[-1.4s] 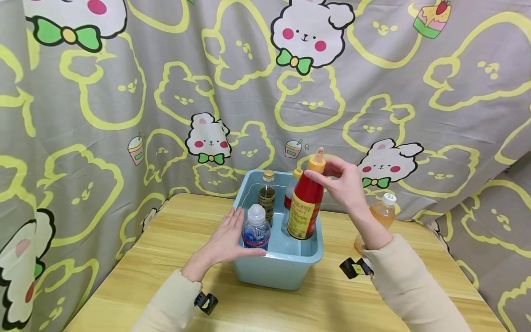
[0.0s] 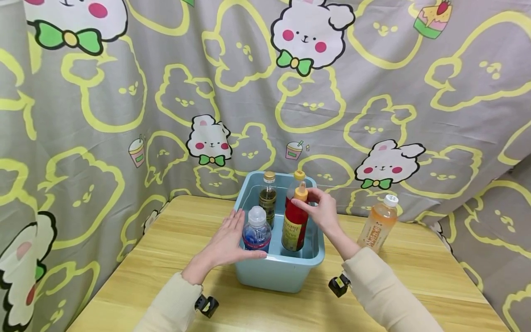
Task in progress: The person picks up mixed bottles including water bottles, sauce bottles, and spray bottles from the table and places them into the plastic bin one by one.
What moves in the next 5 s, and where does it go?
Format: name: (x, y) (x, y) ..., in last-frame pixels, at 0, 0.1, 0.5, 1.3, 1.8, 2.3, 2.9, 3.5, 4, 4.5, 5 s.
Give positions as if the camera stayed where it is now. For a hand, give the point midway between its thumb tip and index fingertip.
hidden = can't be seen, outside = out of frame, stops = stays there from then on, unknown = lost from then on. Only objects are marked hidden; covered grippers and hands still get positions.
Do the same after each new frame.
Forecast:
right hand: (297, 196) (297, 198) (297, 200) (292, 200) (292, 202) (291, 204) (291, 205) (291, 207) (291, 207) (292, 205) (296, 203)

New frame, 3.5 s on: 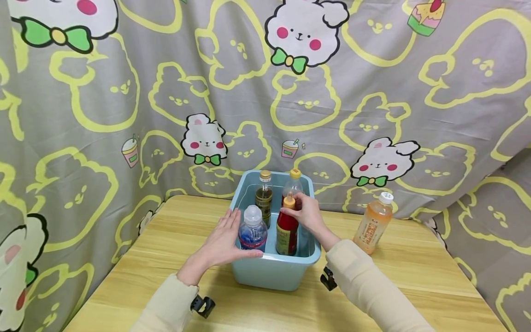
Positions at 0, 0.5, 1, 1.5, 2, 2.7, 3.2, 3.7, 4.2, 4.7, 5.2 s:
right hand: (287, 206) (287, 206) (288, 204) (292, 202) (304, 201) (333, 208) (354, 211) (375, 210) (388, 205) (391, 201) (389, 198)

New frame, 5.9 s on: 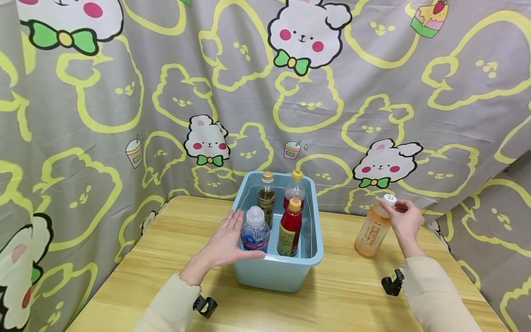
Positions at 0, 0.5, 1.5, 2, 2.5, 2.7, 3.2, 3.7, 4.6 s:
orange drink bottle with white cap: (374, 227) (377, 228) (366, 227) (363, 226) (361, 222) (360, 217) (358, 213) (340, 205) (306, 209)
right hand: (392, 202) (395, 202) (384, 198) (381, 194) (379, 186) (380, 181) (374, 169) (357, 161) (320, 169)

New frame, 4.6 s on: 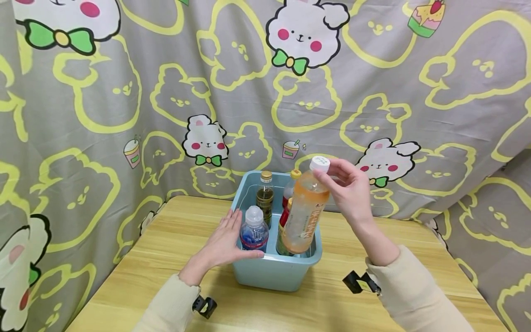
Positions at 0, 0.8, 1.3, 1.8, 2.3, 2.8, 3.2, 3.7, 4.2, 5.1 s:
orange drink bottle with white cap: (304, 208) (296, 221) (294, 227) (291, 231) (289, 232) (287, 234) stops
right hand: (319, 168) (304, 187) (301, 199) (297, 206) (294, 210) (291, 213) (291, 214) (289, 216) stops

